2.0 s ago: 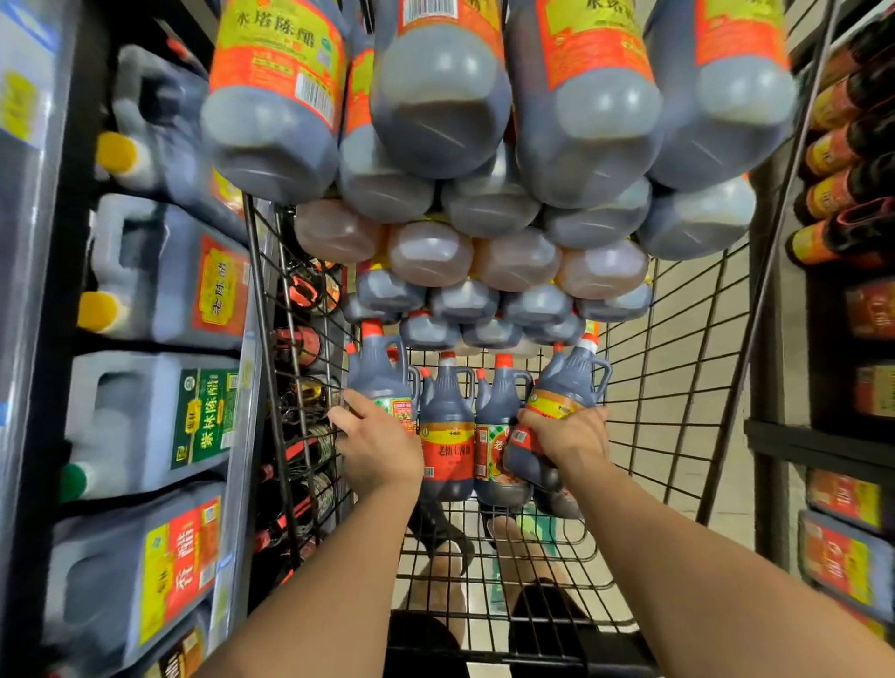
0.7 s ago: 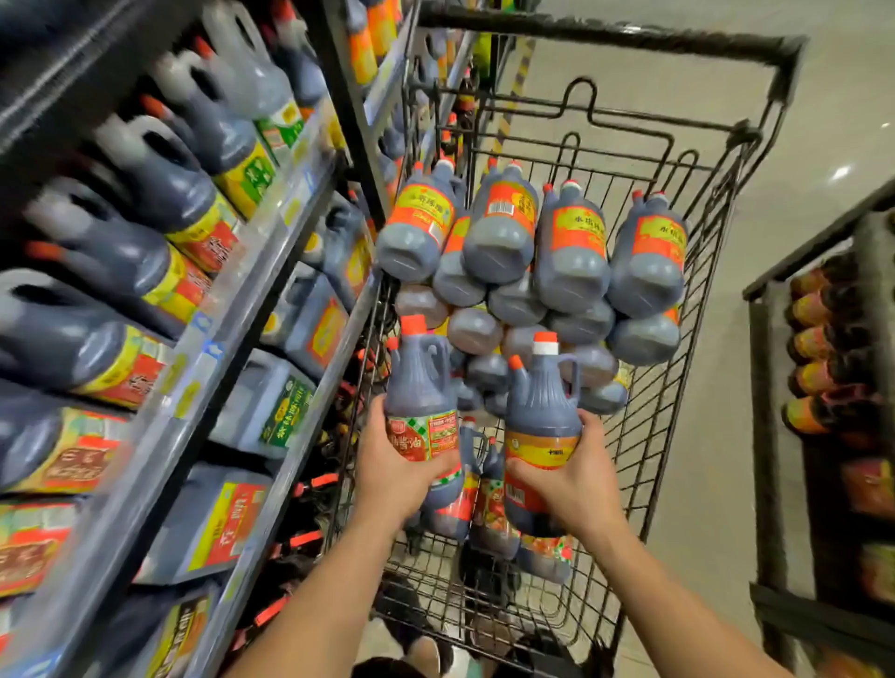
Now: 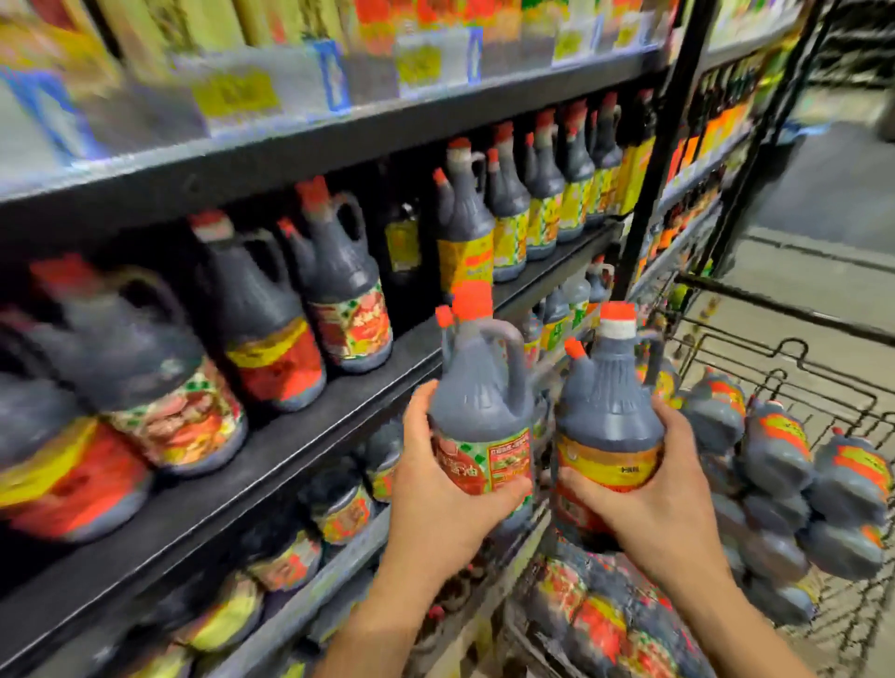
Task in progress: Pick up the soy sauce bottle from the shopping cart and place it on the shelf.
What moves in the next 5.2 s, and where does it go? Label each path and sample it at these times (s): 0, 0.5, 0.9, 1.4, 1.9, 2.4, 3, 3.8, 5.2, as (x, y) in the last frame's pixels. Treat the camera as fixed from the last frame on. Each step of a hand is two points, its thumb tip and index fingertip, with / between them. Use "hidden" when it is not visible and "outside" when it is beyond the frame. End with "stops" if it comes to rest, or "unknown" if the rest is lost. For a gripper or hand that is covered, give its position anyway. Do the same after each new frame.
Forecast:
soy sauce bottle with green patterned label: (482, 433) (78, 548) outside outside outside outside outside outside hidden
soy sauce bottle with yellow-red label: (608, 440) (225, 546) outside outside outside outside outside outside hidden
left hand: (532, 492)/(457, 387) (187, 611)/(3, 498) outside outside outside outside outside outside (627, 569)/(599, 516)
right hand: (563, 480)/(634, 396) (235, 600)/(314, 448) outside outside outside outside outside outside (698, 611)/(722, 623)

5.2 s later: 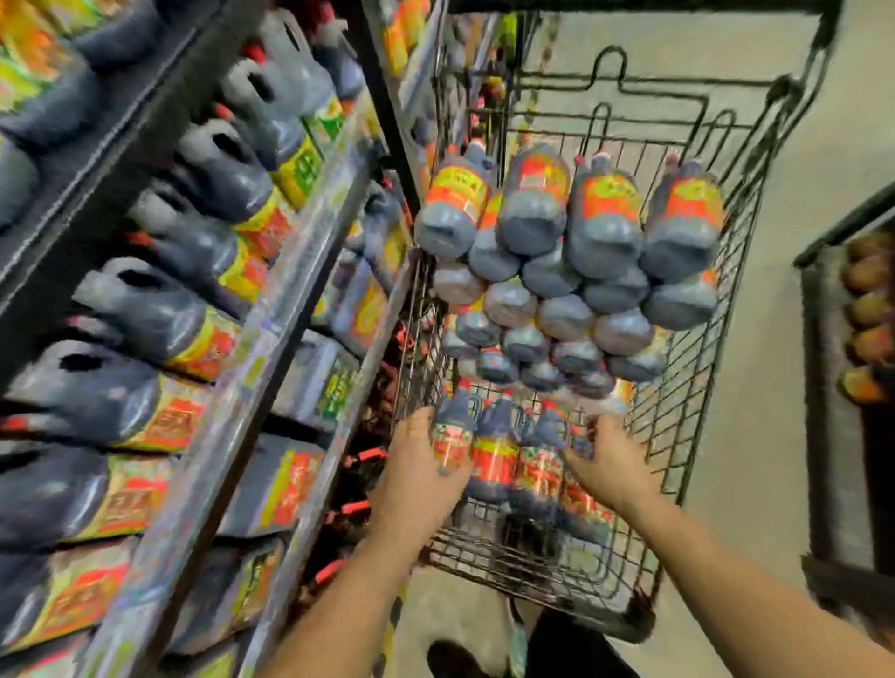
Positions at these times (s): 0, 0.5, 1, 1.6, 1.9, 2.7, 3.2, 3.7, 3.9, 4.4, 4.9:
soy sauce bottle with green patterned label: (540, 464) (540, 464) (539, 461) (537, 461) (538, 442) (607, 442) (603, 431) (510, 370) (372, 382) hidden hidden
soy sauce bottle with yellow-red label: (494, 450) (494, 450) (494, 450) (494, 450) (494, 450) (509, 438) (507, 441) (369, 396) (184, 432) hidden hidden
left hand: (470, 454)/(430, 405) (475, 474)/(454, 445) (478, 489)/(463, 463) (476, 488)/(456, 464) (490, 487)/(471, 466) (532, 473)/(484, 426) (539, 467)/(489, 420) (441, 443)/(322, 373) (315, 496)/(110, 434) unknown
right hand: (559, 440)/(584, 438) (538, 449)/(576, 445) (523, 458)/(564, 459) (510, 450)/(573, 449) (515, 453)/(557, 428) (575, 459)/(627, 430) (568, 450)/(616, 407) (467, 425)/(525, 319) (328, 477)/(396, 319) unknown

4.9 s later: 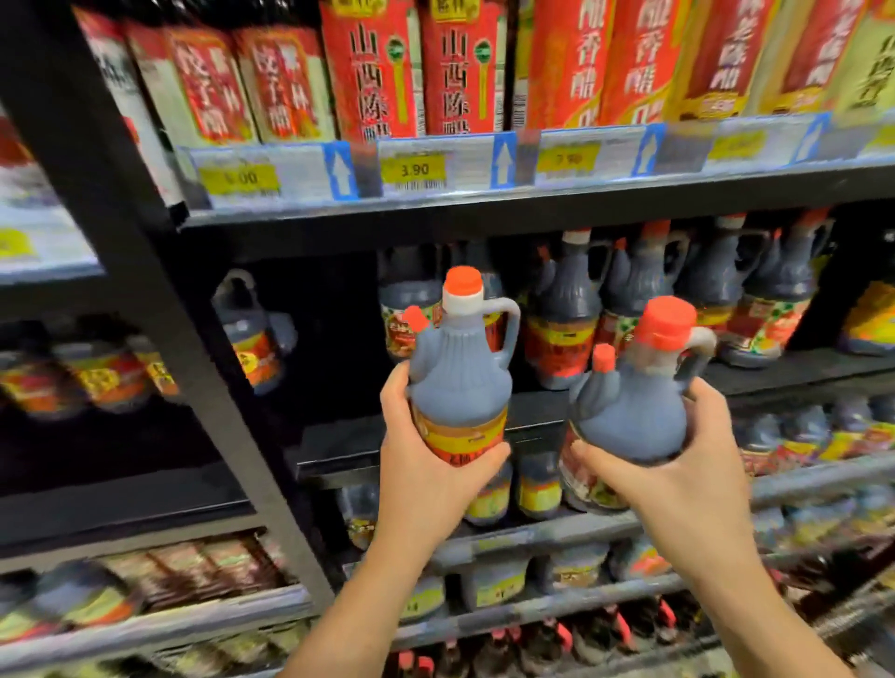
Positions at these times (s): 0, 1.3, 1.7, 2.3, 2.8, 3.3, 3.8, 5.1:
soy sauce bottle with green patterned label: (629, 419) (507, 338) (500, 335) (498, 328) (496, 341) stops
soy sauce bottle with yellow-red label: (460, 389) (419, 339) (420, 336) (423, 331) (426, 350) stops
left hand: (509, 446)/(427, 358) (458, 381)/(382, 310) (460, 380)/(383, 312) (464, 372)/(393, 297) (481, 426)/(415, 369) (784, 564)/(753, 498) outside outside
right hand: (575, 450)/(652, 378) (466, 344)/(544, 319) (466, 341)/(552, 295) (459, 342)/(540, 312) (537, 413)/(589, 372) (838, 588)/(889, 583) outside outside

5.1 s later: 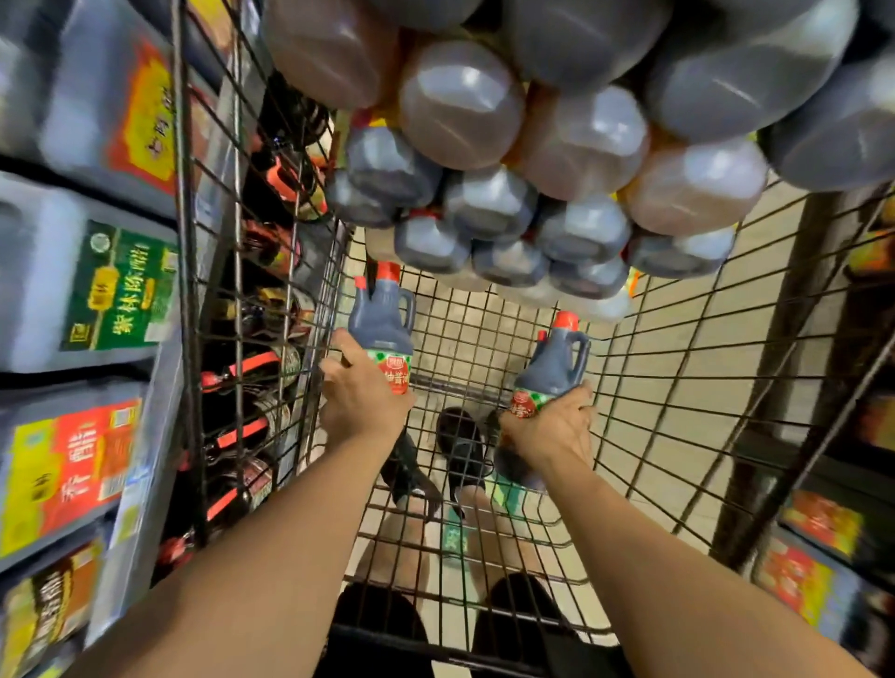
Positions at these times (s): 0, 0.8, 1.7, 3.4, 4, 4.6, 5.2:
soy sauce bottle with green patterned label: (380, 350) (380, 408) hidden hidden hidden hidden hidden
soy sauce bottle with green patterned label: (543, 398) (531, 423) hidden hidden hidden hidden hidden
left hand: (418, 399)/(343, 332) (435, 432)/(351, 369) unknown
right hand: (501, 414)/(587, 380) (490, 454)/(555, 399) unknown

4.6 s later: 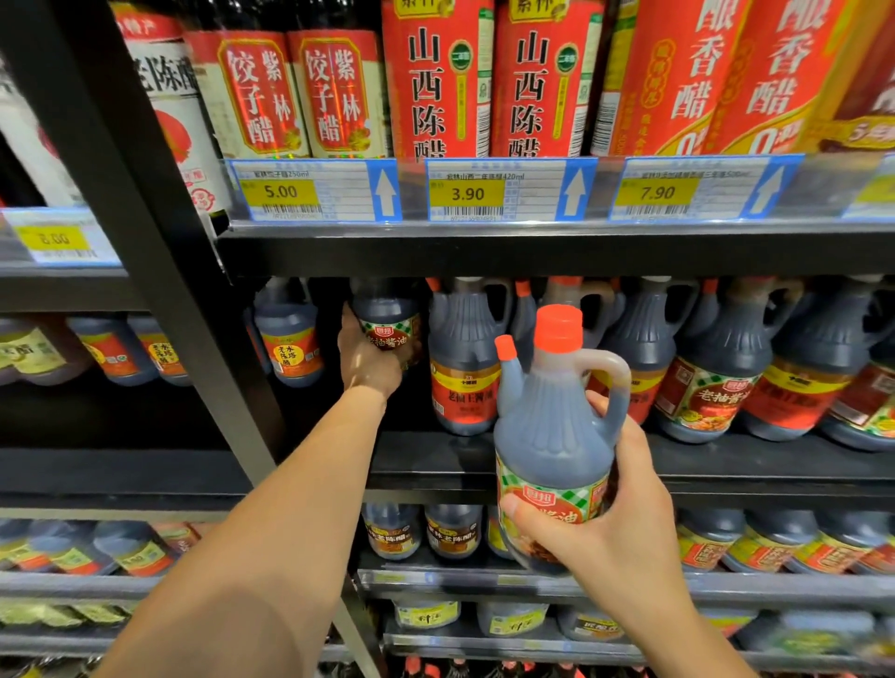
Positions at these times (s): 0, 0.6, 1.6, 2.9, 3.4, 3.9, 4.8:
soy sauce bottle with green patterned label: (387, 316) (322, 337) (322, 337) (322, 337) hidden hidden hidden
soy sauce bottle with green patterned label: (554, 450) (451, 446) (368, 375) (379, 357) (379, 357) hidden hidden
left hand: (413, 340)/(358, 297) (372, 446)/(315, 375) (282, 451)/(233, 378) (309, 514)/(261, 455) (532, 551)/(516, 493) outside unknown
right hand: (505, 519)/(578, 397) (400, 493)/(476, 386) (325, 398)/(417, 343) (392, 438)/(453, 388) (594, 545)/(628, 500) outside unknown

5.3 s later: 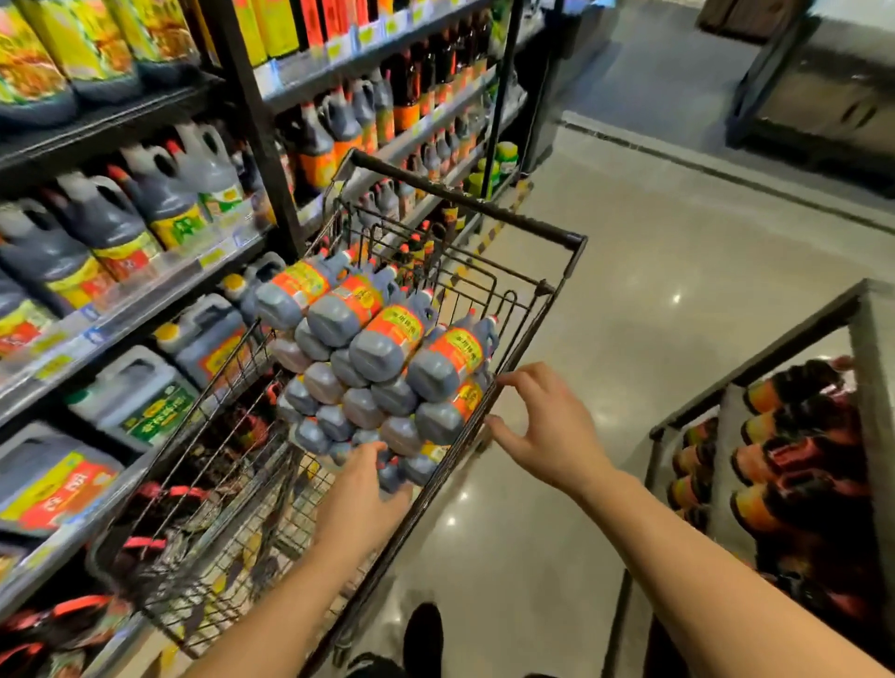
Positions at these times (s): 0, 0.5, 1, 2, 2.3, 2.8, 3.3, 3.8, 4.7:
black wire shopping cart: (364, 405) (364, 405) (370, 389) (324, 444) (296, 488) (227, 599) outside outside outside
left hand: (412, 481)/(389, 454) (410, 494)/(372, 488) (413, 502)/(394, 532) (366, 587)/(342, 601) (324, 666)/(315, 676) outside outside outside outside
right hand: (488, 417)/(499, 387) (485, 399)/(481, 367) (480, 401)/(480, 390) (453, 470)/(453, 450) (426, 534)/(428, 505) outside/(383, 625) outside outside outside

